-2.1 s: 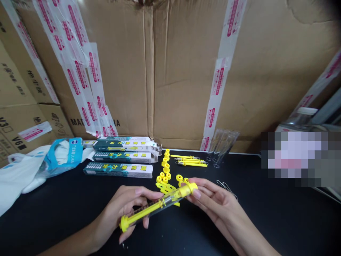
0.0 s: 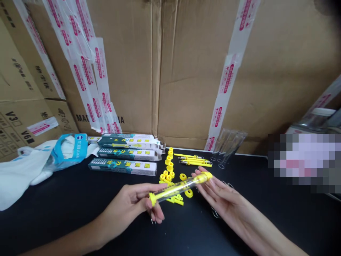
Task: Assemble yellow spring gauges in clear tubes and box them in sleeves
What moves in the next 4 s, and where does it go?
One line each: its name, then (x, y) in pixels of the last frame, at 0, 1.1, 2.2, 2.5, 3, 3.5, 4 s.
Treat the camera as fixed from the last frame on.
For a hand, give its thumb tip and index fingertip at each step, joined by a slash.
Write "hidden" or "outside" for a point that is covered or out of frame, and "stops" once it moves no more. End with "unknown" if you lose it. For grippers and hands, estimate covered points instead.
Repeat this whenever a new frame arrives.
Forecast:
yellow spring gauge in clear tube: (180, 188) (186, 199) (187, 206) (186, 207) stops
left hand: (159, 199)/(169, 186) (161, 231)/(174, 226) (169, 240)/(179, 239) (171, 242)/(178, 243) stops
right hand: (208, 178)/(204, 168) (215, 176)/(206, 161) (216, 179)/(209, 167) (213, 180)/(205, 174) (212, 178)/(203, 170) (211, 179)/(202, 169) (211, 180)/(203, 176)

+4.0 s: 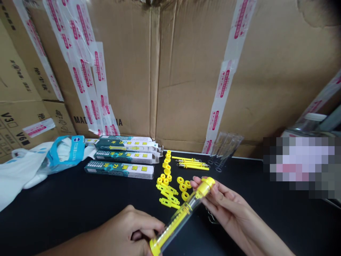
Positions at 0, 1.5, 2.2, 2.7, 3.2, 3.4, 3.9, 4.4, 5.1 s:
yellow spring gauge in clear tube: (182, 214) (180, 207) (180, 208) (181, 210) (181, 211) (180, 211) (181, 213) stops
left hand: (166, 250)/(174, 251) (149, 238)/(157, 255) (146, 239)/outside (150, 243)/outside (150, 250)/outside (149, 248)/outside (160, 253)/outside (148, 251)/outside (158, 245)/outside
right hand: (208, 184)/(199, 180) (208, 184)/(203, 178) (207, 185)/(201, 180) (208, 185)/(198, 180) (207, 184)/(200, 176) (208, 184)/(200, 177) (208, 184)/(201, 178) (208, 184)/(203, 185) (210, 185)/(208, 188)

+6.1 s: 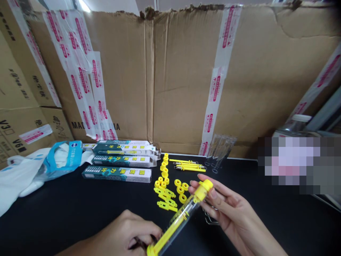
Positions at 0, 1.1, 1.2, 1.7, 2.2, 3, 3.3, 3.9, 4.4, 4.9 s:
yellow spring gauge in clear tube: (180, 218) (179, 217) (179, 216) (178, 217) (179, 211) (180, 216) (179, 213) (174, 194) (158, 198) (147, 191)
left hand: (160, 255)/outside (158, 250)/outside (158, 252)/outside (151, 251)/outside (157, 255)/(162, 246) (163, 254)/(164, 252) outside/(166, 241) (152, 198)/(157, 195) (154, 208)/(153, 201) (144, 188)/(148, 200)
right hand: (207, 187)/(200, 175) (205, 187)/(199, 185) (205, 187)/(199, 183) (203, 187)/(195, 181) (204, 186)/(198, 180) (206, 186)/(198, 185) (210, 184)/(202, 171) (205, 189)/(197, 177) (208, 182)/(201, 179) (212, 215)/(205, 200)

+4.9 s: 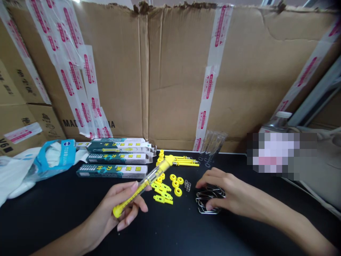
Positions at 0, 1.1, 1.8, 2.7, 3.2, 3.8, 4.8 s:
yellow spring gauge in clear tube: (144, 186) (146, 194) (147, 196) (155, 206) (155, 208) (153, 211) (155, 211)
U-shaped metal wire handle: (209, 196) (207, 193) (206, 189) (198, 202) (195, 201) (192, 204) (194, 204)
left hand: (141, 182)/(145, 194) (147, 199)/(152, 198) (147, 201)/(155, 202) (154, 211)/(149, 212) (153, 215)/(149, 216) (152, 216)/(148, 217) (155, 217)/(153, 217)
right hand: (205, 204)/(198, 192) (205, 201)/(199, 190) (200, 190)/(204, 187) (188, 189)/(187, 195) (189, 191)/(178, 187) (191, 199)/(173, 188) (205, 206)/(176, 187)

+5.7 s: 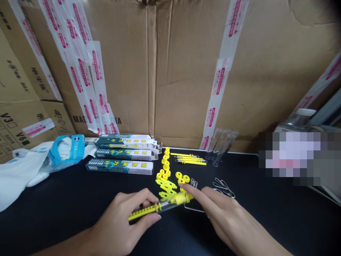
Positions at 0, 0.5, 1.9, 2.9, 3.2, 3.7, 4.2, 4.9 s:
yellow spring gauge in clear tube: (159, 206) (157, 203) (142, 212) (147, 212) (147, 212) (145, 213) (144, 219) (149, 221)
U-shaped metal wire handle: (201, 203) (204, 203) (187, 219) (189, 223) (188, 223) hidden hidden (189, 228)
left hand: (156, 212)/(157, 207) (154, 207)/(157, 202) (172, 216)/(167, 209) (178, 222)/(170, 213) (180, 225)/(171, 211) (186, 232)/(165, 216) (188, 229)/(172, 220) (195, 243)/(171, 225)
right hand: (214, 209)/(180, 186) (215, 213)/(184, 192) (183, 227)/(173, 208) (184, 215)/(176, 226) (182, 217)/(173, 223) (179, 216)/(171, 214) (183, 219)/(180, 235) (181, 210)/(179, 231)

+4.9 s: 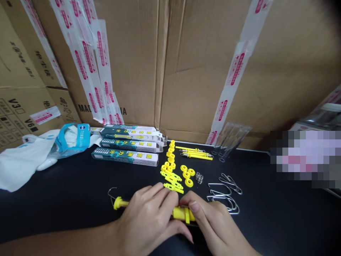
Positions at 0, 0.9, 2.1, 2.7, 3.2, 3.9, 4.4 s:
yellow spring gauge in clear tube: (154, 209) (150, 203) (156, 198) (157, 206) (155, 203) (157, 210) (158, 210)
U-shaped metal wire handle: (195, 219) (192, 204) (197, 217) (196, 221) (192, 214) hidden hidden
left hand: (202, 234)/(176, 215) (188, 214)/(173, 204) (187, 211)/(183, 196) (195, 233)/(177, 197) (177, 210)/(174, 201) (184, 225)/(174, 213) (190, 233)/(174, 206)
right hand: (187, 201)/(183, 221) (190, 206)/(179, 197) (182, 197)/(192, 227) (188, 195)/(194, 232) (186, 222)/(176, 197) (191, 231)/(187, 223) (192, 231)/(187, 218)

